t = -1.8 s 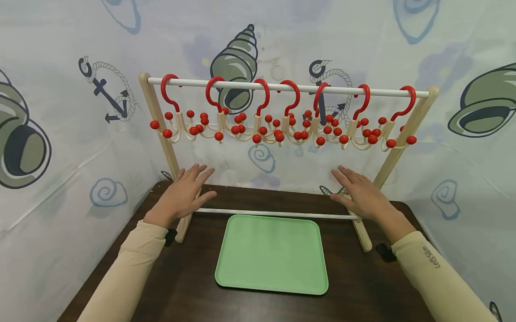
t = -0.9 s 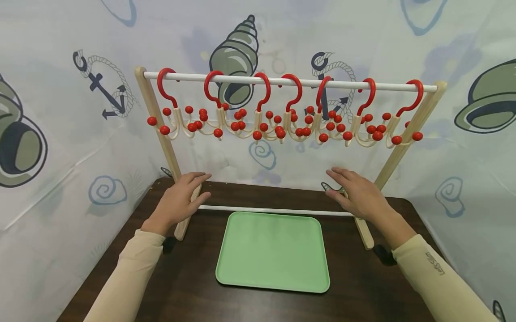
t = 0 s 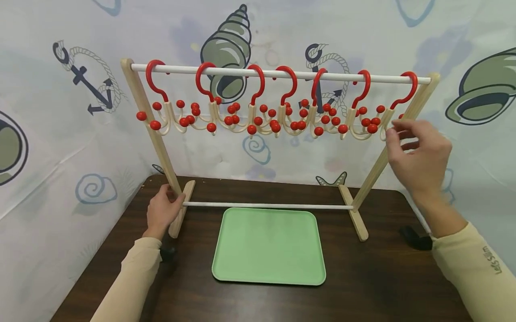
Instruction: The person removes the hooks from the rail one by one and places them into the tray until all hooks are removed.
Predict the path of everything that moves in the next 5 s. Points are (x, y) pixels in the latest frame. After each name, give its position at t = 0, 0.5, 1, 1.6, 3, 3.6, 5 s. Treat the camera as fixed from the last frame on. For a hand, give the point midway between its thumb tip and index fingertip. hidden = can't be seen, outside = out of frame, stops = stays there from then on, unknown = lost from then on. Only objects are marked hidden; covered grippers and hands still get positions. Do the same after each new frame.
cream multi-prong hanger with red hook and balls: (388, 115) (387, 115) (387, 114) (387, 101) (346, 196) (306, 215) (303, 219)
right hand: (382, 126) (389, 107) (386, 109) (385, 93) (340, 192) (300, 213) (306, 215)

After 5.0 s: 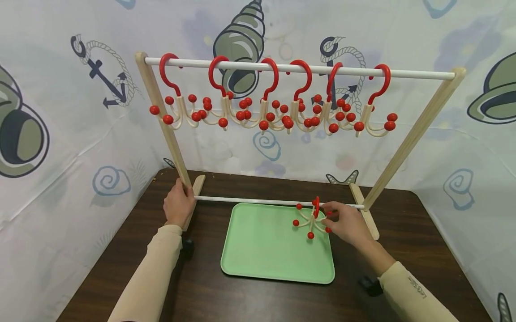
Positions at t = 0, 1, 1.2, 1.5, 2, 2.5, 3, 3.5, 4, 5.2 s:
cream multi-prong hanger with red hook and balls: (368, 110) (368, 110) (368, 110) (368, 110) (368, 109) (368, 109) (372, 106) (382, 98) (396, 103) (334, 236)
right hand: (316, 213) (381, 113) (377, 105) (370, 105) (360, 105) (360, 105) (363, 103) (374, 94) (389, 101) (329, 235)

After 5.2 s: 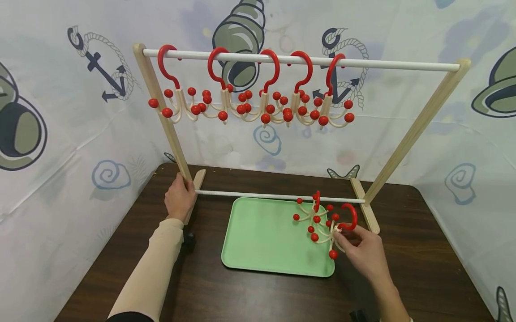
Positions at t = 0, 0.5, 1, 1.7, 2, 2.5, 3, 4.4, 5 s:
cream multi-prong hanger with red hook and balls: (335, 231) (324, 241) (316, 241) stops
cream multi-prong hanger with red hook and balls: (327, 102) (327, 102) (327, 102) (327, 102) (327, 102) (327, 102) (327, 102) (329, 100) (337, 92)
right hand: (330, 230) (316, 242) (310, 240) (311, 246) (323, 246) (347, 221) (353, 143) (323, 99) (330, 90)

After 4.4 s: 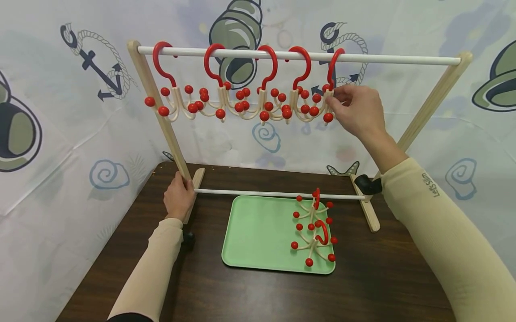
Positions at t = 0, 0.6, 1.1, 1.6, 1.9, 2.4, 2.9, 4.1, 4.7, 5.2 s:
cream multi-prong hanger with red hook and balls: (328, 97) (336, 88) (359, 80) (357, 132) (332, 164) (294, 188) (281, 201) (288, 206) stops
right hand: (321, 96) (329, 86) (353, 77) (348, 129) (325, 160) (287, 188) (274, 199) (283, 204) (283, 208) (285, 198)

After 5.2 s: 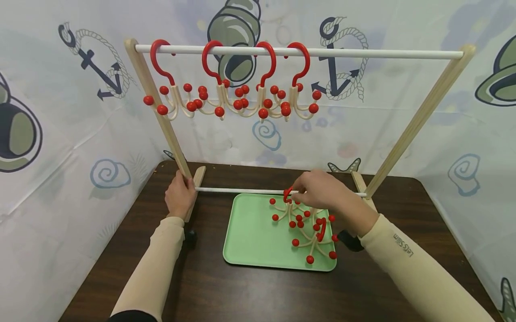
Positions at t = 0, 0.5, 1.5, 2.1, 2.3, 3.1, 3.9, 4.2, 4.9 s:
cream multi-prong hanger with red hook and balls: (293, 93) (293, 93) (293, 93) (297, 90) (299, 87) (331, 80) (319, 180) (298, 213) (281, 238)
right hand: (285, 196) (297, 132) (285, 90) (289, 86) (291, 83) (322, 74) (312, 177) (290, 212) (271, 237)

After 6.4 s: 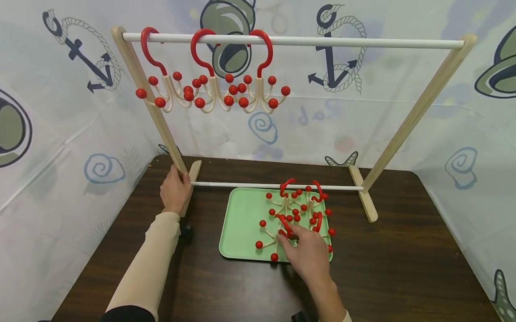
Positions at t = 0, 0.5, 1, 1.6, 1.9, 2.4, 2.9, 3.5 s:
cream multi-prong hanger with red hook and balls: (260, 84) (260, 84) (260, 84) (260, 84) (258, 84) (260, 84) (268, 77) (292, 92)
right hand: (275, 233) (281, 222) (288, 131) (257, 78) (252, 78) (253, 81) (261, 73) (282, 90)

